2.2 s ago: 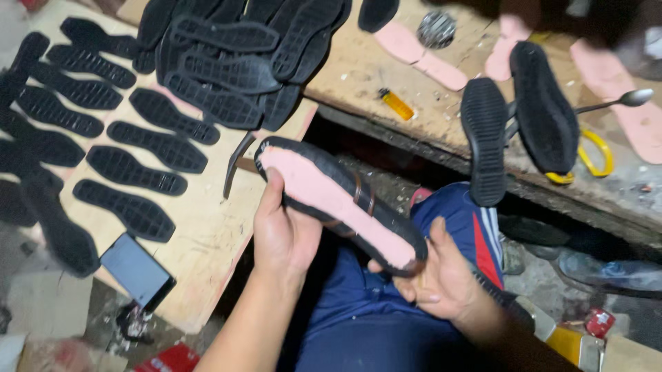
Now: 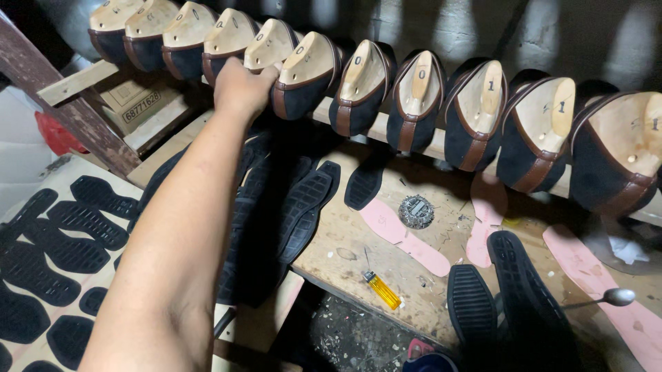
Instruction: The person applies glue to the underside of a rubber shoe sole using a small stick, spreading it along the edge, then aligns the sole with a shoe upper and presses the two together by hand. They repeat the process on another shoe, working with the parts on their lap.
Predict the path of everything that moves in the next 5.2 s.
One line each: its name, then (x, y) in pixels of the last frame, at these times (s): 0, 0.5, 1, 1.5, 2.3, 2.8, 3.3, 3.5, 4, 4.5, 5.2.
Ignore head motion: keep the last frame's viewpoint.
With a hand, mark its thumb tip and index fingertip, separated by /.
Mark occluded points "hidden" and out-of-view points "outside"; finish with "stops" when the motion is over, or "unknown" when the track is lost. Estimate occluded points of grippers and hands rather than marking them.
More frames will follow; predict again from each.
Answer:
black shoe with brown trim on a wooden last: (269, 52) (233, 39) (301, 349) outside outside outside outside outside outside outside outside
left hand: (274, 61)/(248, 49) (203, 40)/(212, 44) outside outside outside outside outside outside outside outside outside

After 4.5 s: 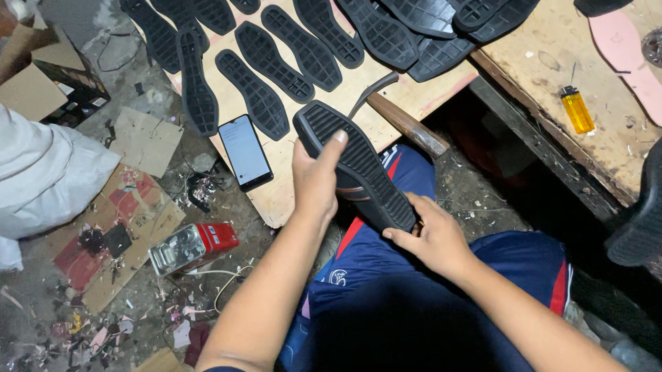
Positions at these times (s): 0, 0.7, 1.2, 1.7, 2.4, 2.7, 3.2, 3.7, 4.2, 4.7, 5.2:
black shoe with brown trim on a wooden last: (352, 180) (375, 177) (391, 170) (398, 181) (397, 175) (409, 184) (417, 190) (415, 189) (408, 191) (397, 168) (390, 174)
black ribbed rubber sole: (358, 167) (388, 169) (425, 166) (446, 176) (452, 175) (455, 178) (460, 181) (453, 179) (440, 182) (428, 158) (423, 166)
thin yellowish stick: (420, 222) hidden hidden hidden hidden hidden (512, 257) (503, 262) (513, 261) (523, 260) (533, 259)
left hand: (342, 139)/(331, 126) (406, 189)/(372, 148) (426, 183)/(407, 156) (407, 172)/(406, 162) (430, 222)/(427, 175) (426, 220)/(423, 162) (435, 229)/(420, 165) (431, 225)/(414, 164) (445, 226)/(420, 170) (432, 173)/(412, 156) (408, 181)/(410, 157)
right hand: (387, 236)/(398, 197) (420, 240)/(396, 219) (440, 262)/(440, 201) (418, 253)/(464, 197) (425, 269)/(449, 229) (441, 254)/(449, 206) (464, 258)/(462, 212) (456, 259)/(455, 215) (448, 260)/(449, 215) (442, 248)/(461, 202) (516, 256)/(486, 239)

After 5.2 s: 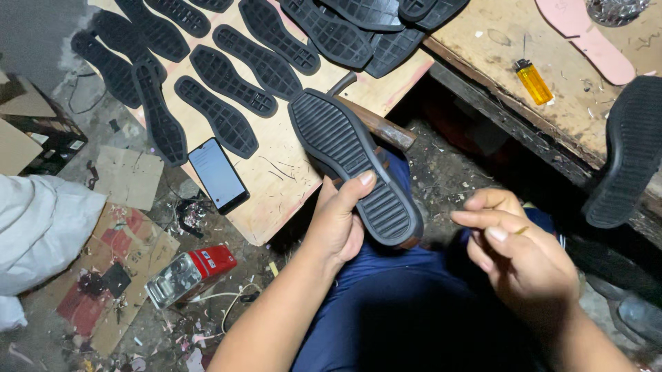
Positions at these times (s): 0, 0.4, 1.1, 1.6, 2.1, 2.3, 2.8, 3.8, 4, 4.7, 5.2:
black shoe with brown trim on a wooden last: (354, 174) (367, 180) (370, 185) (367, 186) (359, 182) (355, 183) (349, 179) (344, 177) (343, 178) (343, 177) (336, 169)
black ribbed rubber sole: (356, 167) (359, 180) (363, 185) (358, 185) (364, 172) (361, 173) (356, 169) (352, 167) (350, 167) (350, 166) (345, 158)
thin yellowish stick: (507, 234) (496, 264) (426, 236) (419, 237) (457, 212) (454, 217) (449, 226) (427, 238) (425, 238) (418, 241) (393, 231)
left hand: (370, 178)/(372, 152) (386, 211)/(389, 173) (399, 230)/(389, 174) (392, 226)/(384, 172) (384, 185)/(378, 165) (381, 178)/(377, 167) (376, 173)/(374, 167) (372, 174)/(360, 159) (371, 175)/(357, 157) (372, 175)/(359, 156) (374, 174)/(339, 155)
right hand: (491, 234)/(461, 221) (488, 254)/(463, 231) (433, 278)/(437, 260) (430, 279)/(430, 257) (450, 218)/(449, 218) (450, 220)/(449, 221) (447, 230)/(443, 227) (419, 247)/(417, 238) (418, 247)/(416, 239) (411, 253)/(410, 242) (395, 254)/(390, 235)

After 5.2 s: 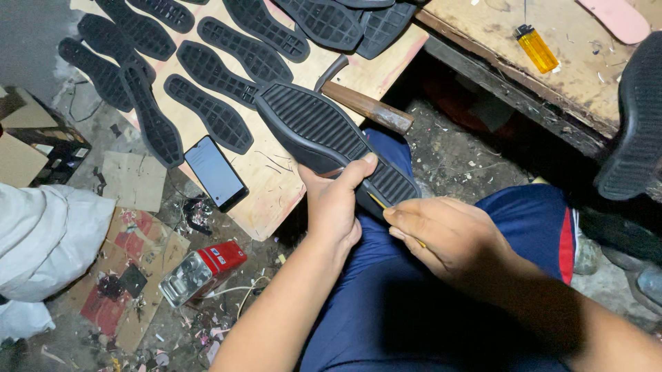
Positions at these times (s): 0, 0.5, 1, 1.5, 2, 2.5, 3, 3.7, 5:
black shoe with brown trim on a wooden last: (331, 157) (333, 159) (330, 162) (356, 170) (371, 175) (378, 179) (380, 185) (377, 189) (374, 187)
black ribbed rubber sole: (339, 145) (342, 146) (339, 150) (370, 157) (383, 167) (391, 170) (391, 181) (381, 183) (367, 187)
thin yellowish stick: (393, 217) (388, 211) (425, 227) (414, 217) (414, 221) (401, 201) (451, 206) (441, 224) (429, 226)
left hand: (371, 159)/(334, 142) (375, 162)/(327, 142) (370, 162)/(332, 144) (405, 193)/(355, 151) (414, 204)/(361, 153) (421, 210)/(373, 157) (409, 209)/(382, 160) (392, 183)/(383, 153) (375, 201)/(392, 182)
right hand: (397, 240)/(390, 221) (398, 239)/(396, 223) (426, 240)/(420, 231) (419, 230)/(414, 216) (417, 232)/(409, 217) (416, 228)/(411, 214) (429, 225)/(428, 175) (413, 250)/(412, 186) (443, 269)/(437, 247)

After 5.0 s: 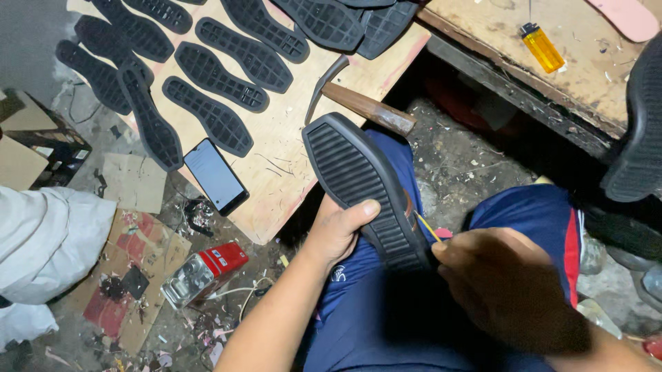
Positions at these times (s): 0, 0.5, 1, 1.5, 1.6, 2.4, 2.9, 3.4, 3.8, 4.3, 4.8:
black shoe with brown trim on a wooden last: (374, 192) (369, 196) (369, 197) (384, 176) (385, 172) (385, 184) (389, 186) (401, 188) (400, 190) (404, 192) (392, 195)
black ribbed rubber sole: (367, 192) (360, 195) (360, 197) (388, 190) (387, 186) (388, 197) (392, 199) (406, 203) (404, 206) (409, 206) (398, 210)
thin yellowish stick: (430, 230) (409, 222) (413, 237) hidden hidden hidden hidden (431, 203) (438, 197) (429, 201) (440, 199)
left hand: (375, 207)/(393, 187) (373, 212)/(387, 175) (372, 213)/(381, 181) (398, 213)/(383, 150) (399, 214)/(383, 145) (403, 184)/(378, 155) (413, 179)/(390, 157) (431, 193)/(407, 166) (428, 196)/(404, 167) (430, 200)/(407, 168) (415, 200)/(387, 171)
right hand: (445, 273)/(439, 252) (424, 272)/(414, 249) (426, 286)/(415, 267) (403, 207)/(405, 153) (402, 201)/(402, 155) (398, 225)/(422, 163) (509, 207)/(480, 174) (456, 244)/(455, 216) (457, 232)/(461, 212) (457, 234)/(458, 215) (463, 235)/(460, 221)

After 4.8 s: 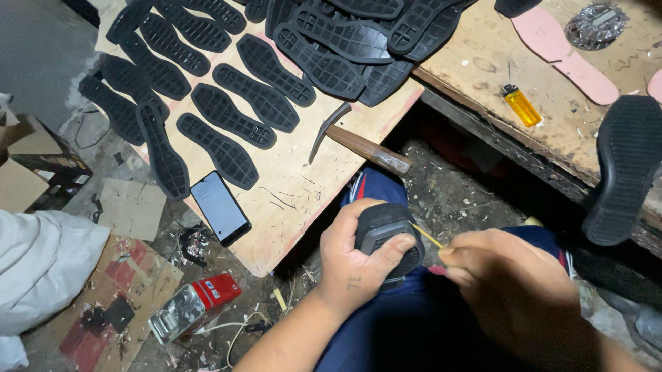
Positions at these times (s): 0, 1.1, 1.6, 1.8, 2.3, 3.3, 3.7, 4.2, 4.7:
black shoe with brown trim on a wooden last: (389, 234) (348, 235) (341, 234) (341, 234) (337, 231) (335, 227) (382, 237) (452, 246) (456, 234)
black ribbed rubber sole: (394, 248) (343, 243) (334, 241) (334, 241) (328, 236) (327, 233) (381, 248) (462, 264) (459, 224)
thin yellowish stick: (431, 239) (378, 246) (380, 252) (375, 246) (377, 257) (373, 258) (448, 260) hidden hidden
left hand: (409, 239)/(384, 212) (337, 222)/(323, 203) (318, 216)/(306, 198) (320, 216)/(308, 199) (303, 209)/(297, 194) (299, 203)/(298, 191) (391, 239)/(375, 207) (468, 285)/(444, 219) (408, 253)/(412, 200)
right hand: (453, 273)/(450, 259) (397, 295)/(389, 270) (393, 297)/(386, 275) (392, 289)/(385, 269) (387, 296)/(384, 279) (380, 295)/(382, 277) (417, 274)/(427, 223) (467, 269)/(487, 223) (518, 226)/(522, 246)

